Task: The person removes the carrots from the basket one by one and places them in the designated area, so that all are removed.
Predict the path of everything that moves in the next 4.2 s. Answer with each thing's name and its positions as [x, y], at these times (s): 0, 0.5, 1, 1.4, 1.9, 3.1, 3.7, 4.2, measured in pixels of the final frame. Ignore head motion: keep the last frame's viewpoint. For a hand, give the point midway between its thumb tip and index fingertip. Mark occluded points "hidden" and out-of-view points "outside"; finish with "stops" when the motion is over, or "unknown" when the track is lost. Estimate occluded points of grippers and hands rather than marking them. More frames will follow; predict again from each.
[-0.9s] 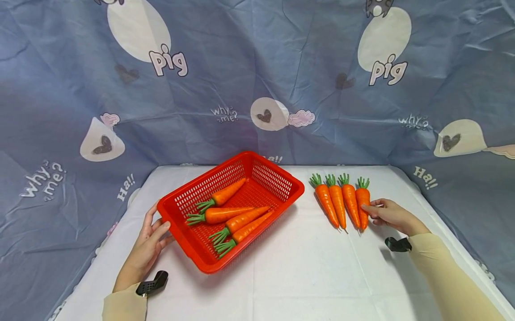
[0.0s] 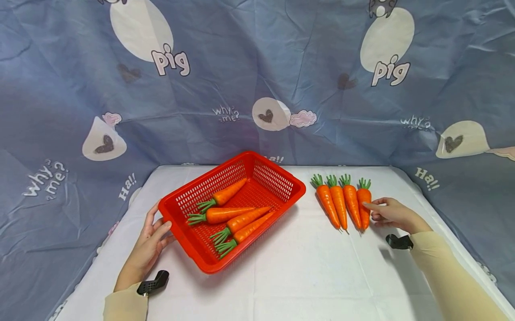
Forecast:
right hand: [362, 206] [367, 193] [352, 180] [328, 173] [302, 170] [265, 172] [250, 178] [239, 185]

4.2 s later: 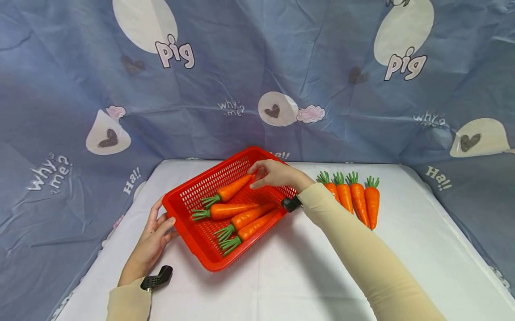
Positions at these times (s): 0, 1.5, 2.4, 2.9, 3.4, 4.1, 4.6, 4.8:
right hand: [244, 182] [223, 201] [224, 210] [224, 211] [223, 211] [222, 207] [223, 203] [224, 201]

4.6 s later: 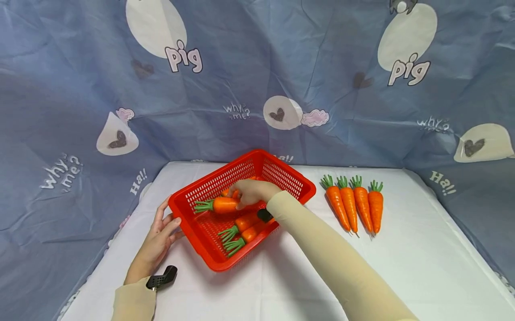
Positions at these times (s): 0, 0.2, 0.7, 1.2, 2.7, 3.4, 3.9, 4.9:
orange carrot with green top: [231, 205] [232, 203] [236, 200] [240, 195] [263, 194] [283, 199] [296, 203] [324, 225]
right hand: [227, 204] [228, 202] [231, 200] [236, 195] [259, 195] [278, 200] [292, 205] [318, 224]

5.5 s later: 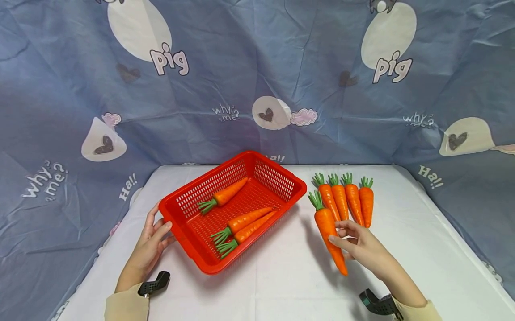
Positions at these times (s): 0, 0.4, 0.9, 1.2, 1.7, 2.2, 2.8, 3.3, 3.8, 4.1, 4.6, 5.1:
orange carrot with green top: [329, 233] [336, 241] [343, 247] [345, 251] [344, 253] [343, 256] [342, 256] [341, 256] [338, 257] [337, 257] stops
right hand: [326, 232] [333, 238] [338, 244] [339, 248] [337, 250] [336, 253] [337, 255] [336, 256] [336, 254] [337, 253] [339, 246] [337, 236]

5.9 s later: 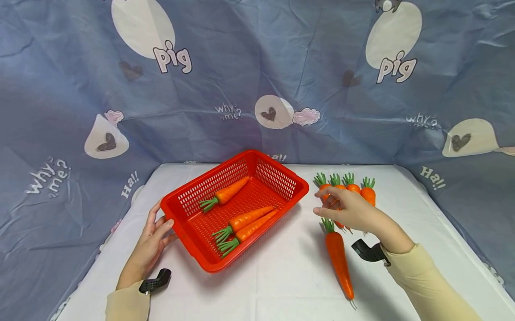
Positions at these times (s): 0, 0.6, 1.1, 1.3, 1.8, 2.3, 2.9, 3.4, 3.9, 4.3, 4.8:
right hand: [310, 206] [283, 188] [265, 179] [260, 176] [248, 177] [239, 179] [232, 182] [228, 185] [227, 187] [224, 190] [224, 192]

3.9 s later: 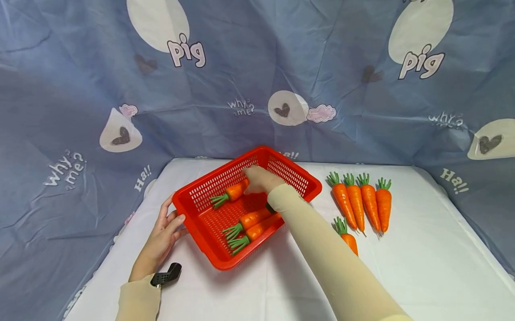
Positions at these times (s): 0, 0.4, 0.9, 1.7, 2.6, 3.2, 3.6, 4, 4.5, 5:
orange carrot with green top: [239, 189] [239, 189] [239, 189] [239, 196] [237, 205] [241, 206] [241, 204] [240, 202] [240, 196] [245, 194]
right hand: [238, 184] [234, 187] [235, 189] [237, 193] [235, 204] [238, 206] [238, 204] [236, 202] [235, 197] [240, 197]

